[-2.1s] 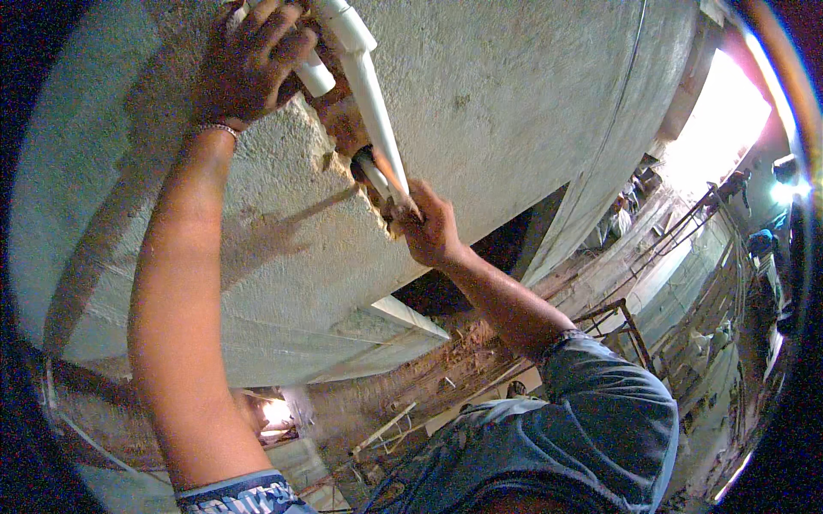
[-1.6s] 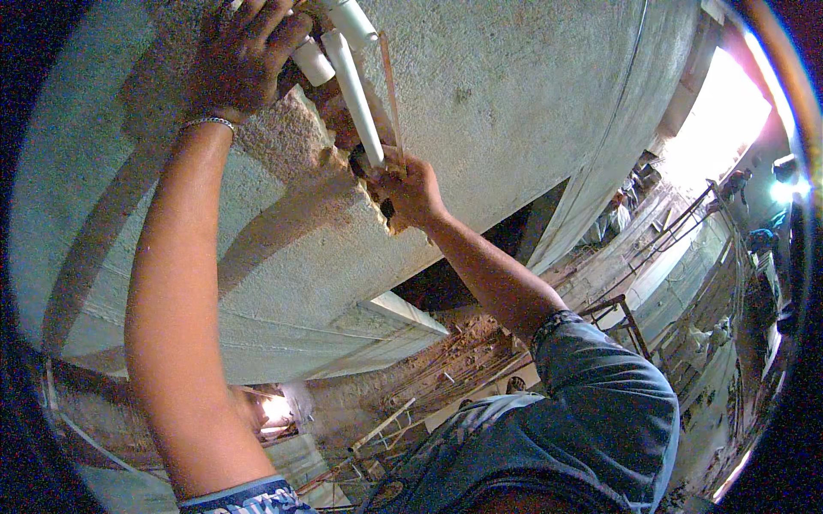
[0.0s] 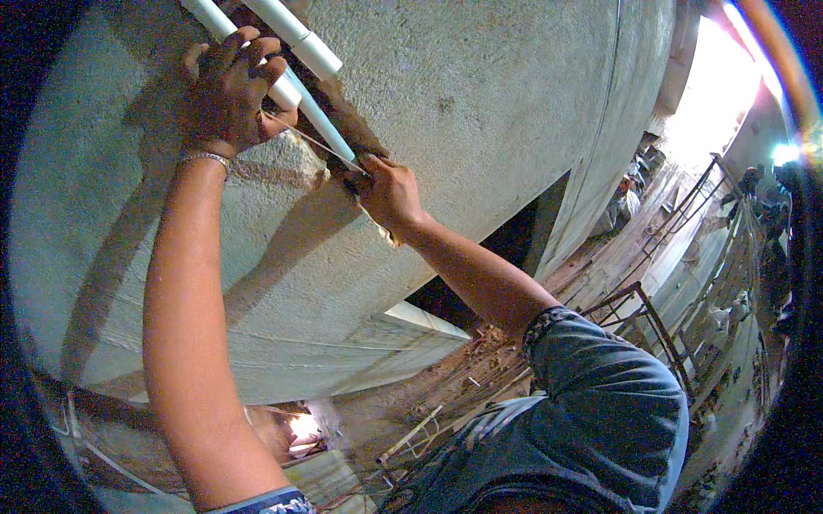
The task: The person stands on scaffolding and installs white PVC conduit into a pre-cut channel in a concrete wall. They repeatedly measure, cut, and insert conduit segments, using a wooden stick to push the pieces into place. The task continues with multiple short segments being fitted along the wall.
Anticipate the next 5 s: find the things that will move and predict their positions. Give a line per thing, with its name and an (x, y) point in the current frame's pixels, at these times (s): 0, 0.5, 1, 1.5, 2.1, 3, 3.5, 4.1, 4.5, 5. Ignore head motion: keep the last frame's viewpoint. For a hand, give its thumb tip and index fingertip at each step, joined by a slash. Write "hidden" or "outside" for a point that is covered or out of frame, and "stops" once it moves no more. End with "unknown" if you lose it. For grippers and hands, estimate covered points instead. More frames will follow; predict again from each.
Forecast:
bent white PVC conduit piece: (345, 152) (370, 159) (514, 225) (470, 303) (392, 240) (379, 224) (394, 214) (363, 162) (363, 154) (394, 191)
orange hacksaw blade: (312, 141) (343, 161) (560, 212) (479, 275) (418, 243) (332, 221) (360, 219) (350, 139) (353, 130) (399, 184)
left hand: (286, 103)/(278, 65) (282, 99)/(277, 49) (281, 99)/(277, 52) (288, 105)/(279, 55) (287, 103)/(280, 55) (290, 102)/(281, 56) (289, 102)/(280, 58) (287, 102)/(285, 43) (292, 97)/(284, 35) (289, 102)/(285, 53)
right hand: (360, 179)/(360, 166) (371, 184)/(376, 167) (541, 200)/(523, 195) (464, 274)/(442, 280) (409, 215)/(391, 219) (367, 248)/(367, 216) (412, 216)/(404, 190) (364, 182)/(376, 183) (356, 173)/(368, 170) (390, 214)/(393, 212)

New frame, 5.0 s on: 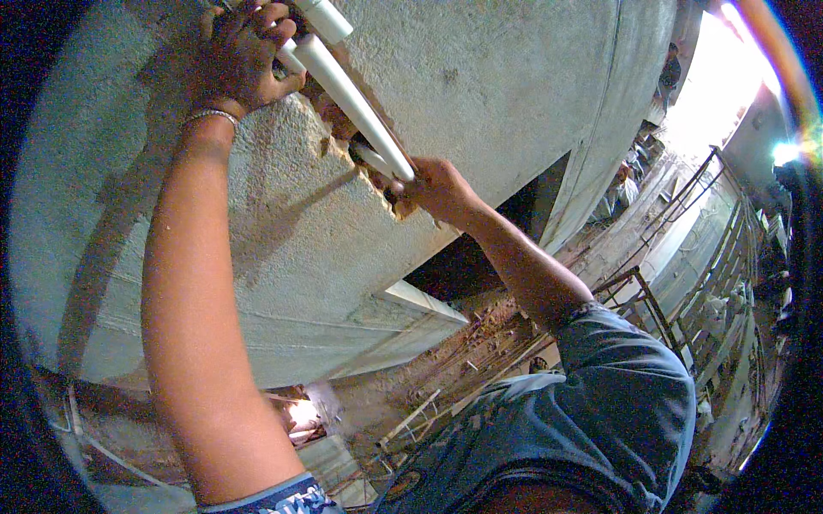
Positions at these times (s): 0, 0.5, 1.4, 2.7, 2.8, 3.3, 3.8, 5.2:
bent white PVC conduit piece: (396, 163) (370, 213) (574, 214) (501, 214) (501, 215) (417, 161) (387, 141) (367, 124)
orange hacksaw blade: (401, 157) hidden hidden (493, 214) (481, 198) (429, 134) (389, 101) (362, 94)
left hand: (291, 75)/(289, 26) (303, 64)/(290, 23) (306, 57)/outside (282, 33)/outside (281, 36)/outside (275, 40)/outside (278, 41)/outside (274, 40)/outside
right hand: (393, 186)/(395, 185) (381, 190)/(379, 185) (564, 231)/(576, 177) (478, 217)/(489, 210) (471, 224)/(485, 212) (406, 179)/(417, 171) (384, 167)/(390, 156) (368, 152)/(383, 126)

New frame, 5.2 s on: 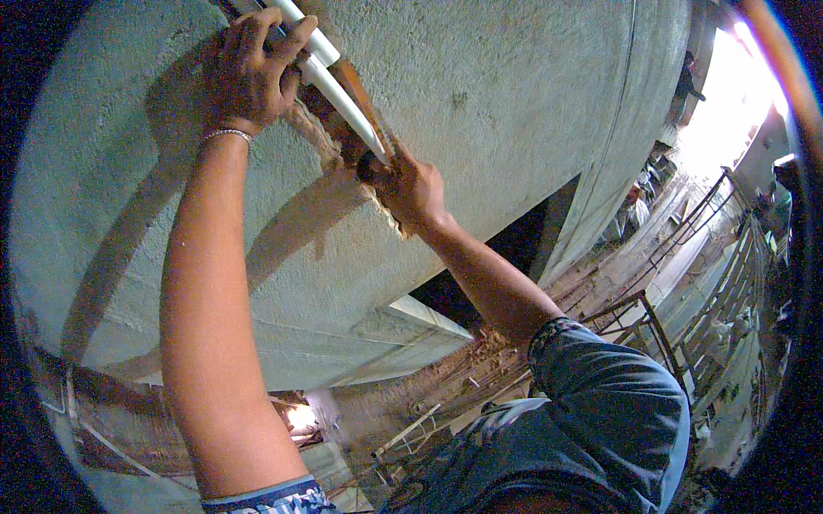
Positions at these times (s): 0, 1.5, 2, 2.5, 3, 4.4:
bent white PVC conduit piece: (373, 145) (400, 151) (559, 310) (573, 403) (489, 413) (479, 450)
orange hacksaw blade: (369, 116) (415, 118) (594, 284) (595, 377) (591, 406) (539, 440)
left hand: (285, 63)/(321, 18) (285, 61)/(320, 12) (299, 48)/(285, 1) (587, 354)/(601, 342) (522, 399)/(515, 401) (516, 441)/(489, 447)
right hand: (373, 173)/(388, 148) (388, 167)/(400, 162) (551, 317)/(550, 310) (567, 420)/(572, 411) (579, 442)/(569, 450) (537, 461)/(539, 454)

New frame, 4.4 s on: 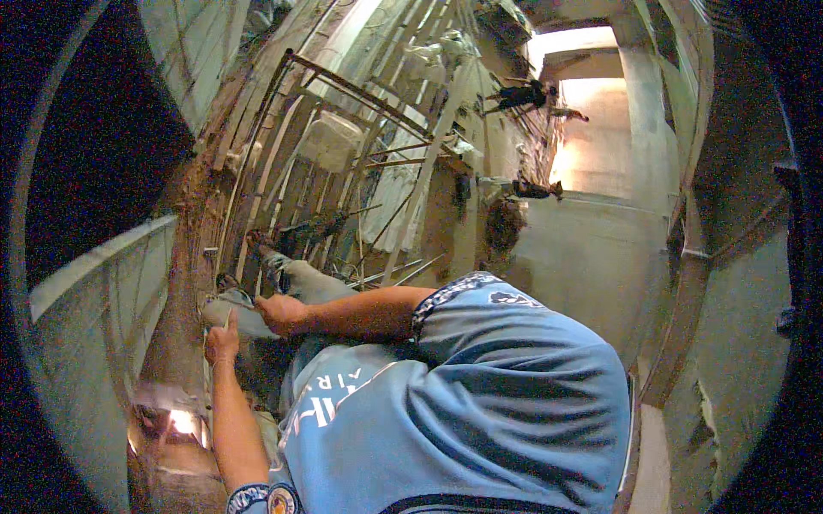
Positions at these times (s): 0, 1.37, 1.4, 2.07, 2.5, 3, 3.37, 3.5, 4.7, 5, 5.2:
bent white PVC conduit piece: (216, 350) (202, 370) (203, 370) (208, 373) (207, 373) (197, 370) (199, 362) (199, 363) (203, 345) stops
orange hacksaw blade: (244, 293) (215, 307) (215, 307) (215, 307) (218, 337) (218, 325) (221, 323) (228, 324) (223, 301) (222, 295) (221, 292)
left hand: (232, 311)/(224, 333) (213, 315)/(214, 330) (214, 314)/(213, 329) (218, 314)/(218, 328) (218, 355)/(212, 353) (217, 341)/(206, 341) (217, 334)/(208, 337) (218, 331)/(210, 335) (222, 310)/(219, 317) (222, 297)/(223, 314) (225, 298)/(226, 315)
right hand: (266, 316)/(262, 305) (262, 342)/(237, 310) (263, 342)/(238, 309) (258, 336)/(233, 307) (245, 366)/(227, 339) (246, 354)/(229, 327) (247, 354)/(233, 329) (253, 355)/(240, 330) (256, 335)/(242, 312) (258, 324)/(245, 298) (256, 323)/(245, 296)

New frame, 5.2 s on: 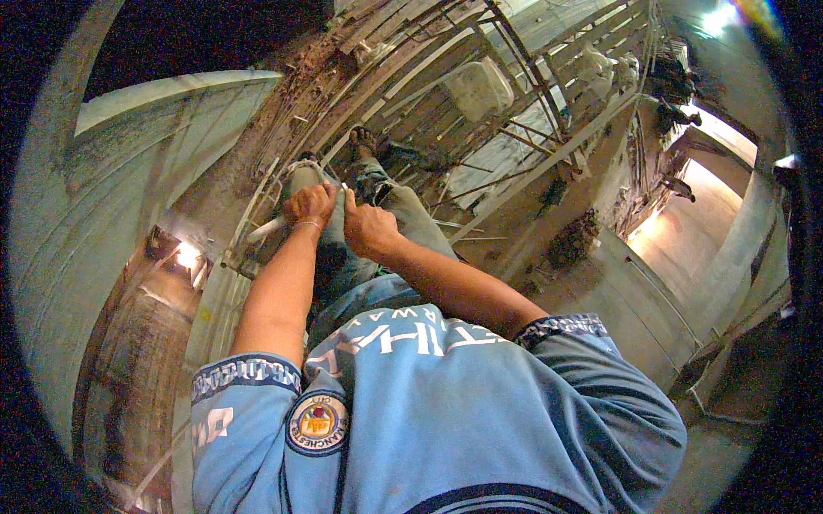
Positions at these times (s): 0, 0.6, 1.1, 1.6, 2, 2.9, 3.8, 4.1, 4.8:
bent white PVC conduit piece: (276, 224) (279, 224) (277, 226) (279, 226) (277, 225) (275, 227) (278, 225) (279, 222) (268, 378)
orange hacksaw blade: (334, 179) (341, 182) (328, 178) (346, 196) (345, 197) (324, 185) (342, 208) (330, 195) (186, 439)
left hand: (327, 184)/(317, 199) (327, 179)/(319, 195) (320, 181)/(314, 194) (322, 184)/(314, 193) (324, 182)/(314, 194) (318, 191)/(313, 192) (310, 176)/(305, 187) (311, 188)/(303, 189) (280, 355)/(265, 348)
right hand: (358, 225)/(357, 193) (359, 223)/(360, 197) (347, 219)/(348, 198) (362, 228)/(358, 200) (360, 233)/(358, 203) (341, 217)/(337, 192) (368, 247)/(374, 236) (343, 220)/(347, 213) (405, 353)/(411, 327)

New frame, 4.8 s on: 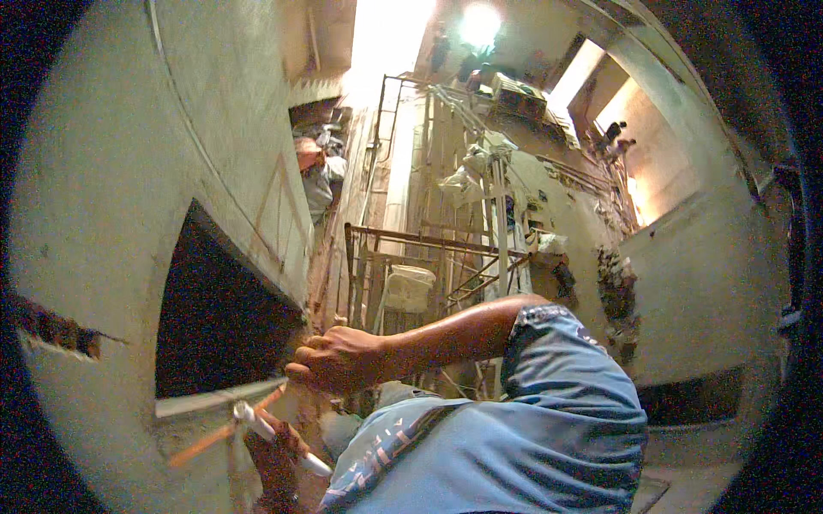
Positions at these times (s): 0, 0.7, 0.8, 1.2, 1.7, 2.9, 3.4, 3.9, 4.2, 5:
bent white PVC conduit piece: (285, 439) outside outside (281, 490) (292, 489) (282, 475) (259, 485) (295, 482) (267, 495) (281, 479)
orange hacksaw blade: (229, 427) (298, 287) (308, 271) (191, 433) (218, 421) (243, 477) (283, 345) (221, 388) (249, 350) (239, 341)
left hand: (284, 420)/(280, 423) outside (225, 506)/(232, 506) (304, 473)/(300, 477) (300, 469)/(305, 466) (305, 479)/(297, 468) (272, 467)/(268, 472) (308, 476)/(310, 477) (263, 484)/(273, 478) (313, 446)/(295, 428)
right hand: (312, 380)/(305, 366) (393, 289)/(392, 284) (377, 309)/(368, 303) (283, 484)/(282, 477) (273, 453)/(286, 457) (309, 431)/(315, 430) (338, 393)/(324, 389) (294, 471)/(292, 464) (284, 436)/(290, 434) (284, 426)/(293, 427)

